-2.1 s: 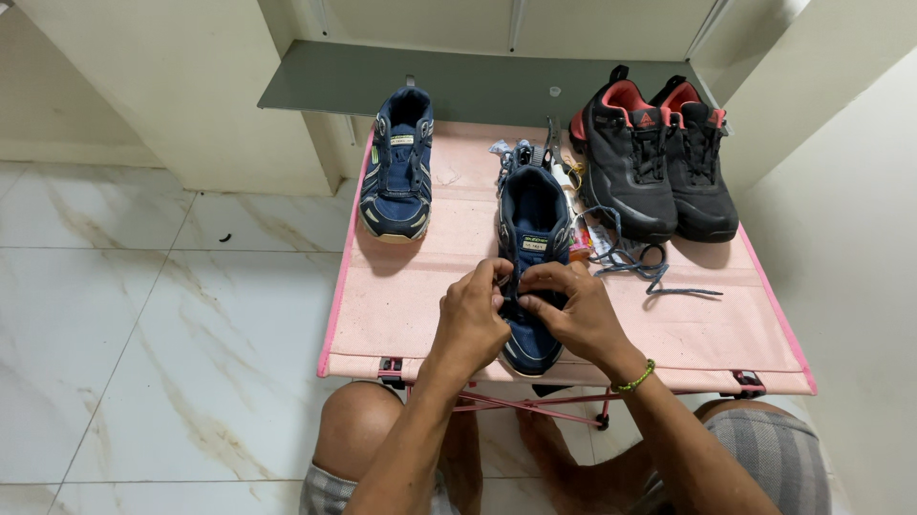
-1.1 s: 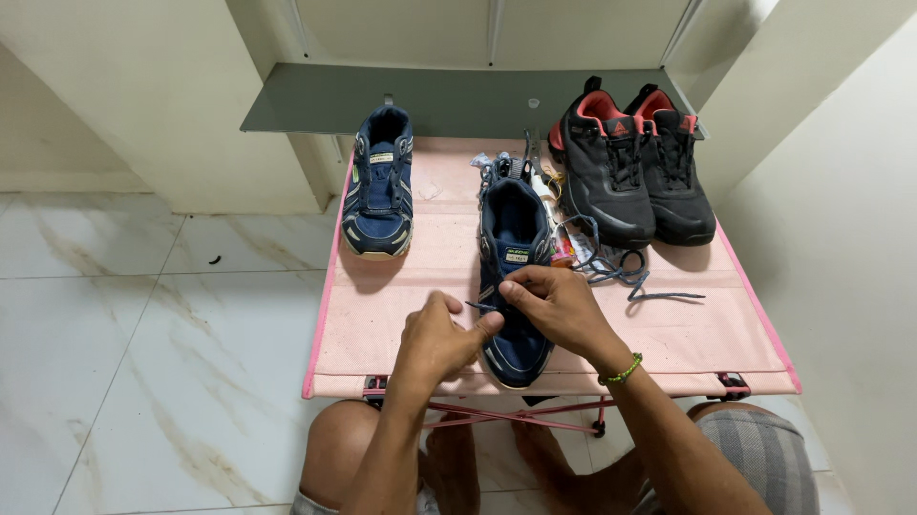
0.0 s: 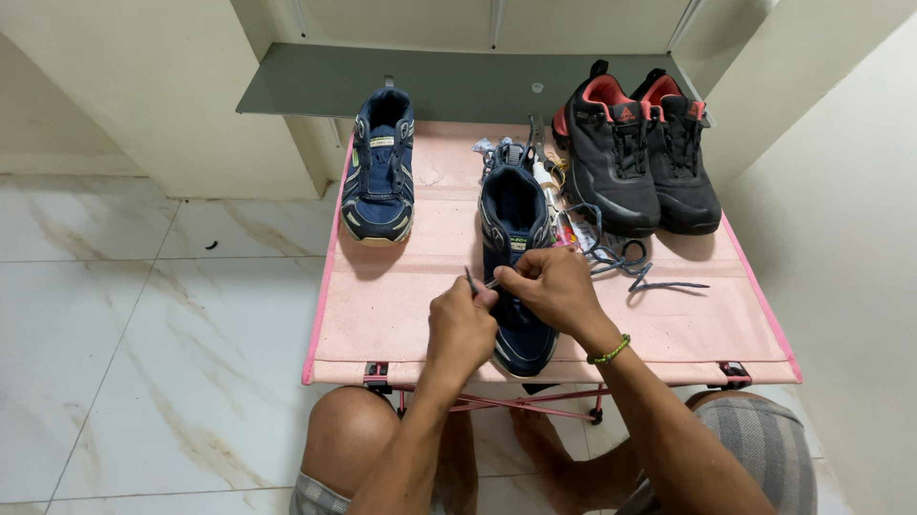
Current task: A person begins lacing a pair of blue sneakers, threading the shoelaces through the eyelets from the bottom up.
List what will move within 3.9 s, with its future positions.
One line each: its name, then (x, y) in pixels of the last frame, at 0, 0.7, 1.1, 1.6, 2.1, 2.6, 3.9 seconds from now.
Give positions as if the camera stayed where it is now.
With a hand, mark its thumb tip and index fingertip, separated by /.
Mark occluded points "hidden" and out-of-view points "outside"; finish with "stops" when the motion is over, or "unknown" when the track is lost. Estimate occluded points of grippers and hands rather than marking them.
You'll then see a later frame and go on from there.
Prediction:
left hand: (493, 288)/(486, 300) (502, 284)/(493, 299) (489, 282)/(484, 294) (472, 275)/(473, 287) (513, 287)/(499, 299) (493, 270)/(486, 286) (506, 291)/(489, 300)
right hand: (499, 274)/(516, 283) (559, 279)/(572, 278) (566, 276)/(568, 277) (548, 287)/(561, 283) (537, 286)/(550, 300) (539, 286)/(547, 296) (550, 277)/(553, 288)

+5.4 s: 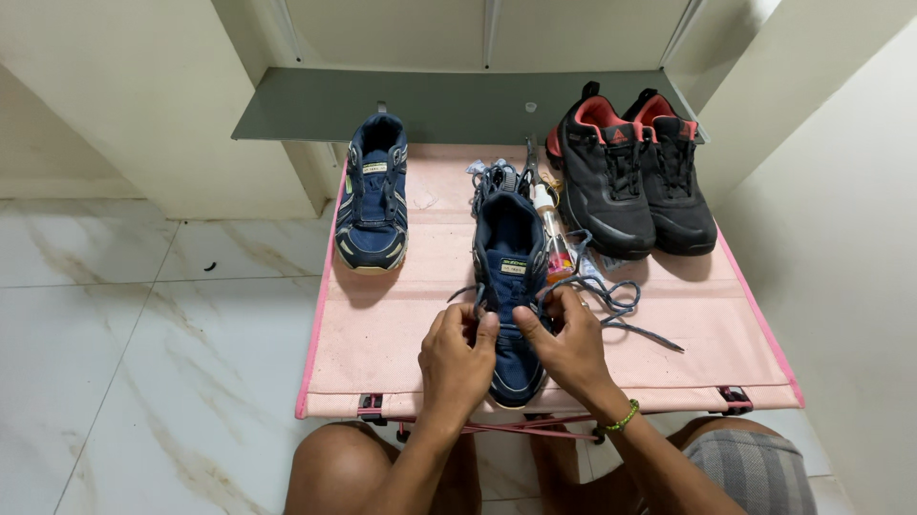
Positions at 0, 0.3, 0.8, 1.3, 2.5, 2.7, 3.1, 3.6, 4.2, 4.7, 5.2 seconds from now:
blue-gray shoelace: (582, 286) (573, 287) (571, 289) (567, 291) (553, 312) (554, 316) (549, 311) (547, 312) (553, 306) (562, 304) (560, 303)
left hand: (484, 316)/(483, 324) (457, 301)/(466, 322) (505, 315)/(479, 313) (488, 307)/(474, 315) (447, 310)/(456, 323) (506, 318)/(476, 317) (483, 312)/(477, 328) (454, 310)/(460, 320) (501, 319)/(491, 335) (516, 322)/(480, 315) (476, 303)/(470, 322)
right hand: (521, 307)/(538, 305) (523, 305)/(547, 298) (534, 301)/(551, 299) (527, 304)/(549, 307) (531, 311)/(541, 310) (533, 313)/(547, 309) (531, 318)/(534, 306) (535, 316)/(541, 303) (520, 308)/(544, 307) (545, 299)/(551, 304) (543, 297)/(548, 299)

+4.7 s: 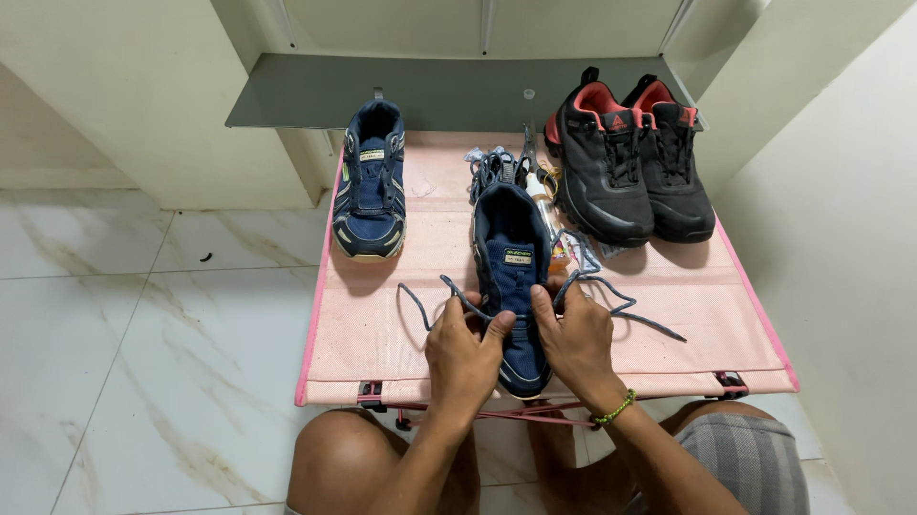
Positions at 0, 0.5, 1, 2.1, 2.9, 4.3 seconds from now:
blue-gray shoelace: (559, 289) (556, 287) (552, 293) (535, 296) (521, 313) (528, 304)
left hand: (513, 307)/(477, 301) (472, 288)/(467, 308) (511, 306)/(488, 319) (482, 301)/(473, 315) (504, 308)/(488, 317) (485, 303)/(479, 313)
right hand: (542, 284)/(548, 289) (540, 282)/(545, 284) (526, 293)/(546, 288) (523, 309)/(532, 274) (530, 299)/(539, 300) (561, 292)/(593, 269)

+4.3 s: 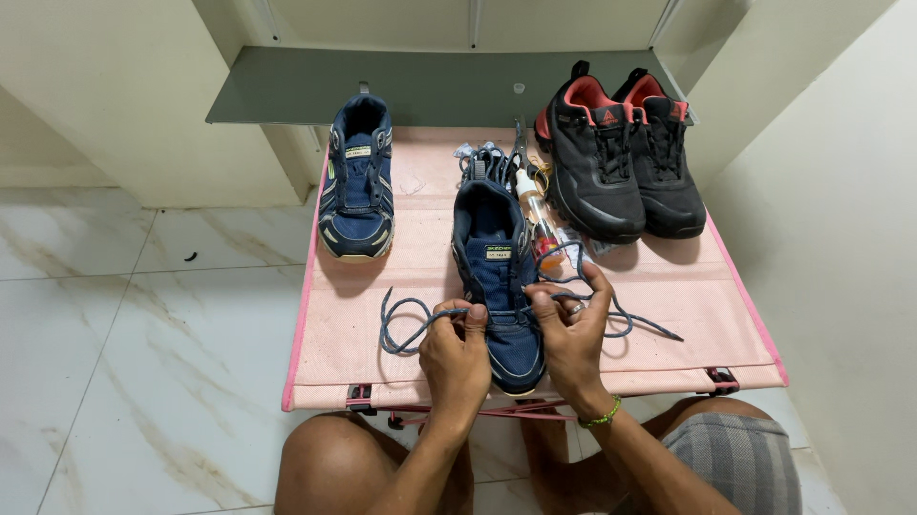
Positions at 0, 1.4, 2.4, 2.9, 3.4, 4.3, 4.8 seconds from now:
blue-gray shoelace: (520, 303) (512, 313) (498, 303) (492, 301) (508, 308) (508, 315) (486, 308)
right hand: (553, 290)/(585, 267) (518, 300)/(537, 280) (503, 294)/(524, 279) (493, 291)/(503, 294) (516, 297)/(514, 291) (554, 286)/(557, 282) (498, 291)/(532, 285)

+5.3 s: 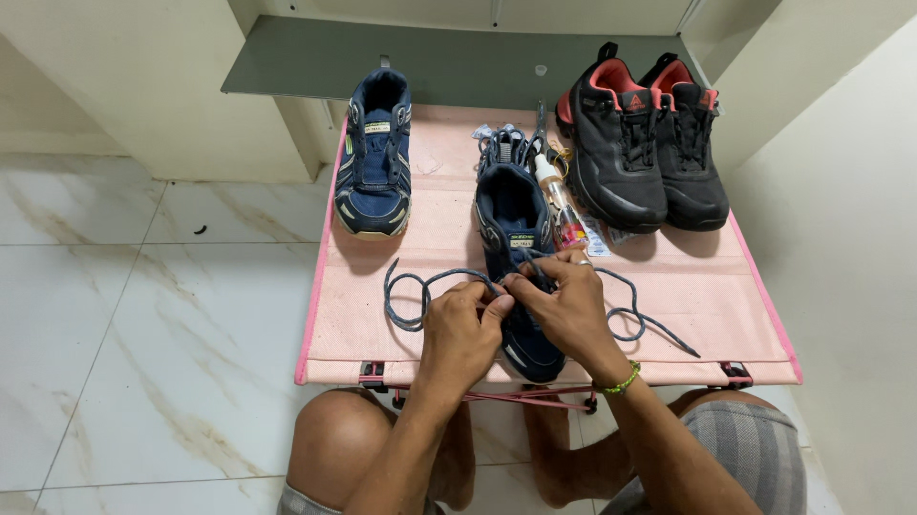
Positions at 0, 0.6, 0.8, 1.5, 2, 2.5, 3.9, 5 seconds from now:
blue-gray shoelace: (502, 289) (512, 296) (511, 293) (492, 285) (497, 293) (500, 291) (522, 273) (521, 260)
left hand: (510, 293)/(501, 298) (494, 274)/(488, 286) (492, 268)/(492, 289) (497, 277)/(495, 279) (471, 273)/(484, 286) (488, 288)/(494, 296) (493, 260)/(515, 254) (542, 270)/(532, 301)
right hand: (510, 276)/(522, 268) (531, 270)/(530, 252) (540, 254)/(537, 250) (502, 258)/(512, 249) (515, 255)/(520, 253) (506, 269)/(516, 264) (619, 243)/(643, 224) (534, 288)/(516, 238)

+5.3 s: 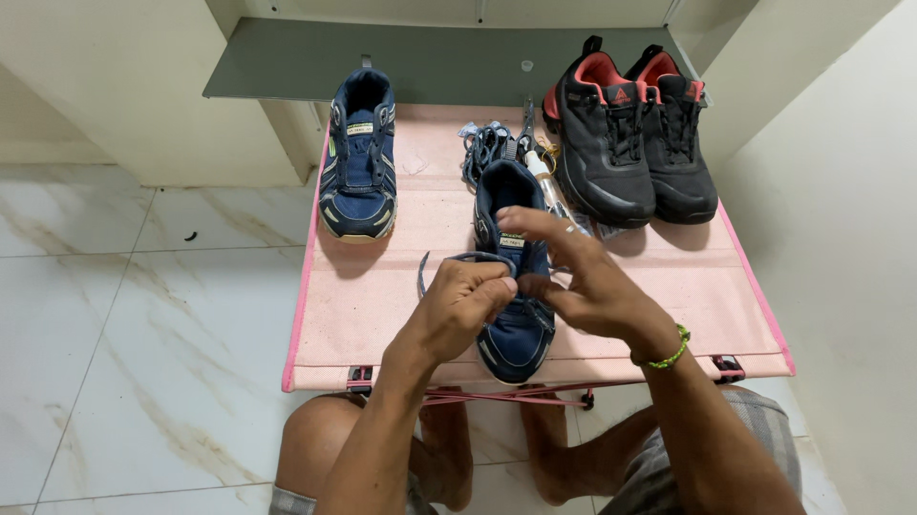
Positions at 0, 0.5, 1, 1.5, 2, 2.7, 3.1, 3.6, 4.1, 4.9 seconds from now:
blue-gray shoelace: (494, 260) (507, 258) (518, 246) (515, 264) (518, 267) (432, 295) stops
left hand: (516, 278)/(496, 318) (447, 230)/(458, 274) (447, 228)/(442, 231) (522, 277)/(520, 232) (502, 268)/(514, 257) (512, 284)/(514, 280) (529, 290)/(534, 286) (528, 293)/(538, 283) (524, 297)/(526, 280) (527, 299)/(532, 285)
right hand: (515, 277)/(503, 242) (540, 249)/(533, 243) (572, 231)/(559, 228) (523, 266)/(520, 255) (534, 273)/(534, 263) (520, 270)/(541, 268) (546, 273)/(536, 267) (545, 276)/(536, 266) (547, 299)/(539, 289) (547, 294)/(548, 299)

